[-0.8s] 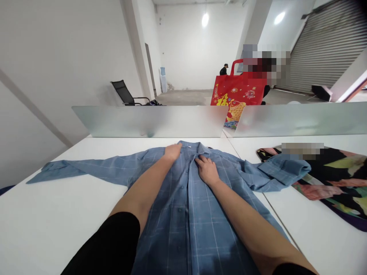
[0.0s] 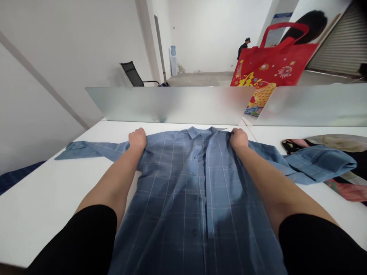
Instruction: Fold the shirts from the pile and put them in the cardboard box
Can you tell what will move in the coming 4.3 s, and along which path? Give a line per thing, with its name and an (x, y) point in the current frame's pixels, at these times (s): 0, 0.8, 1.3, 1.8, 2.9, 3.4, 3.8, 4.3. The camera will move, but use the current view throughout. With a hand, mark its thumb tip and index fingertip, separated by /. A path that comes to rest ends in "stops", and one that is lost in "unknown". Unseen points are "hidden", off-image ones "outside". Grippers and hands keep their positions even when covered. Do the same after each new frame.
blue plaid shirt: (196, 187) (195, 187) (193, 192) (199, 199) (193, 190) (196, 193) (194, 192) (192, 191)
left hand: (140, 135)/(141, 134) (158, 133)/(159, 132) (170, 154)/(171, 151) (211, 193)/(211, 179) (214, 196)/(214, 178) (165, 153)/(169, 150) (129, 154)/(133, 153) (154, 145)/(154, 143)
right hand: (232, 137)/(228, 138) (206, 138)/(206, 138) (210, 158)/(208, 155) (231, 142)/(224, 140) (209, 127)/(213, 122) (209, 159)/(212, 152) stops

